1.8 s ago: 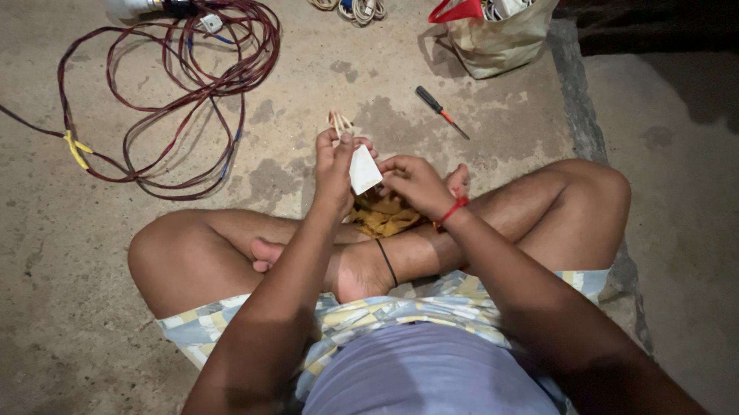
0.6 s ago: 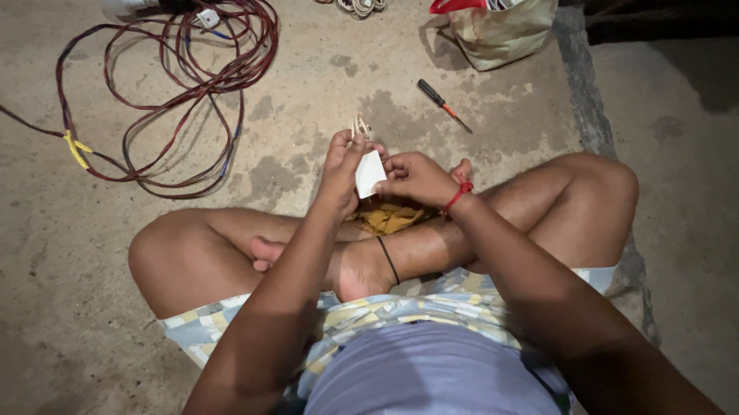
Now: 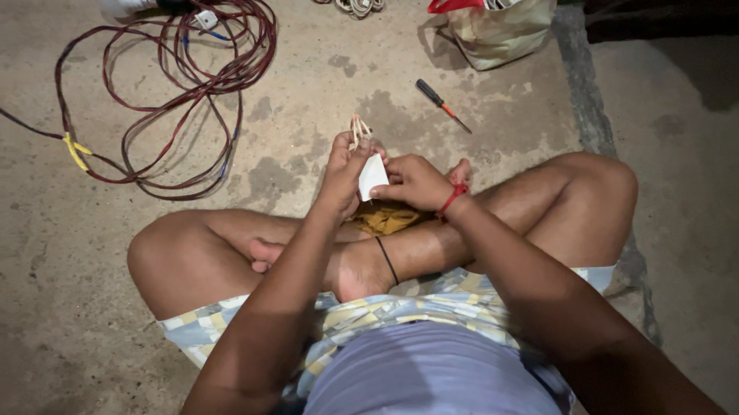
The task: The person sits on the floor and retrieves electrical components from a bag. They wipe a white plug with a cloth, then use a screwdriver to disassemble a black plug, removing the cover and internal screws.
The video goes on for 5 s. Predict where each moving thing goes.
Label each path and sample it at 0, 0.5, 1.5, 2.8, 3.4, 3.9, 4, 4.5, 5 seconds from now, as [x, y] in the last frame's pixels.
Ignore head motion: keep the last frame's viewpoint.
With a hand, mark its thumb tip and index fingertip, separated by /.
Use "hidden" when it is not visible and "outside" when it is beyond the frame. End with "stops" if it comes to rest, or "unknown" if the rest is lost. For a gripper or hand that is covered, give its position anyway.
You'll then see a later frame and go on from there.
white charger with coiled cable: [372, 175] [367, 166] [370, 152] [374, 158] [376, 155] [376, 153] [377, 147] [374, 151] [388, 135]
left hand: [365, 139]/[365, 138] [353, 151]/[354, 126] [365, 154]/[346, 128] [369, 154]/[349, 139] [365, 151]/[344, 133] [332, 133]/[318, 124] [342, 139]/[328, 131] [361, 147]/[366, 137] [375, 147]/[376, 147]
right hand: [375, 194]/[378, 186] [387, 172]/[376, 182] [401, 152]/[396, 163] [391, 161]/[377, 163] [382, 167]/[375, 149] [382, 161]/[378, 152] [385, 155]/[382, 151] [386, 150]/[380, 144] [390, 133]/[391, 127]

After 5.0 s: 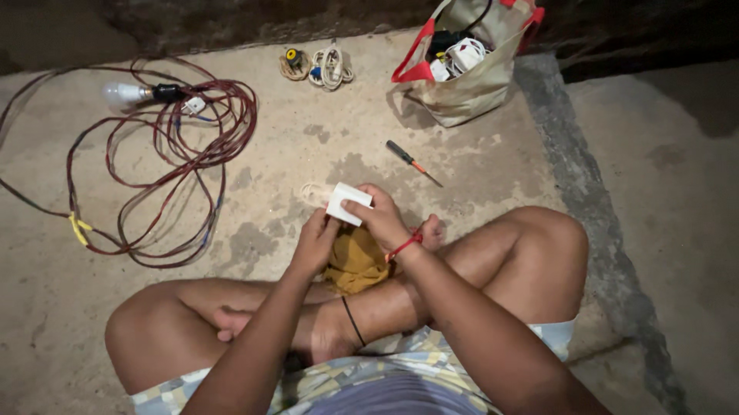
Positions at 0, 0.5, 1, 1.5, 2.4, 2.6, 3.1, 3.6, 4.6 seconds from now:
white charger with coiled cable: [348, 203] [362, 191] [384, 160] [467, 37] [465, 21] [475, 23] [466, 35] [459, 47] [460, 48]
left hand: [336, 216]/[339, 214] [345, 220]/[294, 172] [347, 228]/[298, 175] stops
right hand: [347, 203]/[349, 196] [364, 187]/[367, 183] [393, 165]/[394, 148] [475, 38]/[475, 23] [469, 20]/[473, 16] [467, 24]/outside [449, 52]/[461, 22] [459, 60]/[470, 46] [450, 107]/[460, 105]

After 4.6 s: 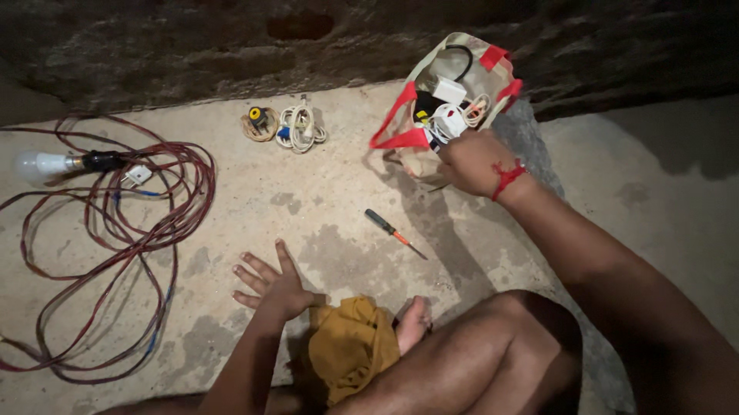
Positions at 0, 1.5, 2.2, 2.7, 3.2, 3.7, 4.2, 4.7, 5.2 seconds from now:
thick white cable bundle: [301, 128] [326, 141] [444, 84] hidden hidden hidden hidden hidden hidden
thin pinkish-white cable bundle: [319, 131] [319, 131] [319, 131] [319, 131] [306, 117] [323, 125] [401, 89] [461, 104] hidden
right hand: [444, 167]/[454, 164] [335, 138]/[332, 137] [456, 76]/[464, 79] [441, 78]/[452, 75] [309, 129]/[313, 125] [326, 140]/[325, 135] [418, 123]/[404, 113] [462, 118]/[467, 112] [404, 144]/[401, 136]

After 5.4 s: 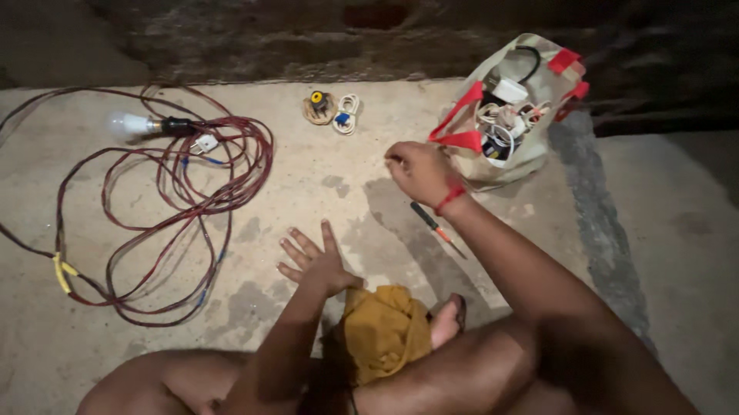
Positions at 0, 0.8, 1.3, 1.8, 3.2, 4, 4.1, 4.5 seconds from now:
black and yellow plug with beige cord: [319, 104] [322, 103] [319, 110] [330, 124] hidden [481, 95] [483, 95] [488, 94]
right hand: [392, 162]/[391, 158] [322, 112]/[336, 96] [332, 104]/[331, 96] [331, 136]/[337, 107] [509, 132]/[505, 119] [473, 107]/[480, 91] [471, 109]/[480, 91] [482, 104]/[487, 87]

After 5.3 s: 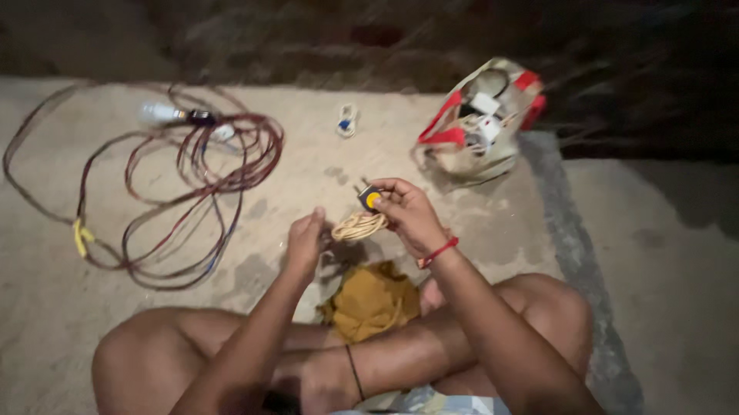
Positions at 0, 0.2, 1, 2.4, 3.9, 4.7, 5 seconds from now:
black and yellow plug with beige cord: [372, 202] [350, 220] [348, 219] [365, 222] [371, 216] stops
black and orange screwdriver: [423, 225] [423, 225] [404, 213] [367, 210] [382, 206] [381, 203] [377, 201]
left hand: [321, 208]/[333, 224] [336, 224]/[349, 216] [338, 225]/[351, 201] [348, 240]/[343, 235] [349, 239]/[360, 226] [339, 230]/[349, 229] [335, 226]/[345, 220]
right hand: [380, 200]/[375, 186] [356, 216]/[358, 210] [414, 220]/[419, 203] [368, 231]/[364, 223] [375, 228]/[377, 217] [374, 222]/[372, 215] [375, 221]/[372, 215]

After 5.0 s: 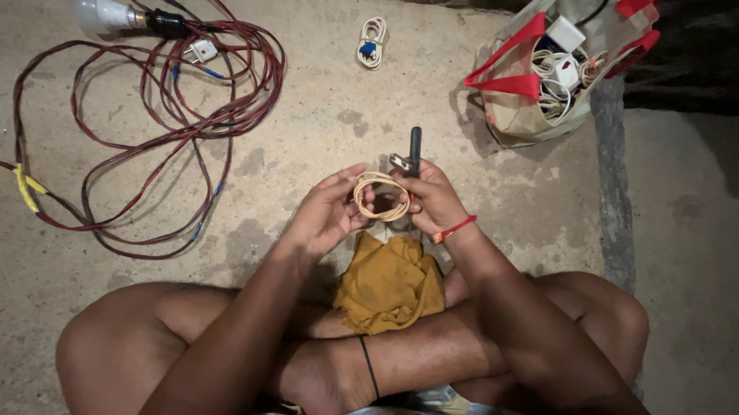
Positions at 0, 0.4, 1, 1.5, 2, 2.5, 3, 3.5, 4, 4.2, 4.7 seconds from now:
black and yellow plug with beige cord: [402, 167] [406, 170] [433, 145] [668, 137] [715, 148] [380, 161] [330, 166] [390, 187] [365, 174] [347, 178] [333, 248]
white cable bundle with blue connector: [371, 44] [371, 44] [371, 44] [371, 44] [371, 44] [371, 44] [371, 44] [371, 44] [371, 63] [388, 108] [500, 135]
black and orange screwdriver: [415, 160] [412, 155] [448, 148] [437, 154] [425, 162] [412, 170] [408, 168] [419, 60] [422, 78] [444, 118] [505, 91]
left hand: [352, 181]/[364, 173] [356, 186]/[369, 177] [283, 162]/[292, 151] [195, 137]/[206, 142] [220, 156]/[216, 159] [370, 176]/[369, 159] [332, 164]/[338, 155] [394, 192]/[397, 182] [374, 179]/[373, 167] [355, 185]/[352, 173] [338, 259]/[336, 230]
right hand: [400, 178]/[397, 169] [402, 178]/[400, 179] [427, 160]/[425, 152] [692, 94]/[690, 108] [717, 104]/[730, 107] [389, 176]/[392, 170] [393, 170]/[391, 175] [411, 67]/[418, 63] [401, 81]/[405, 84] [422, 122]/[424, 118] [491, 97]/[498, 93]

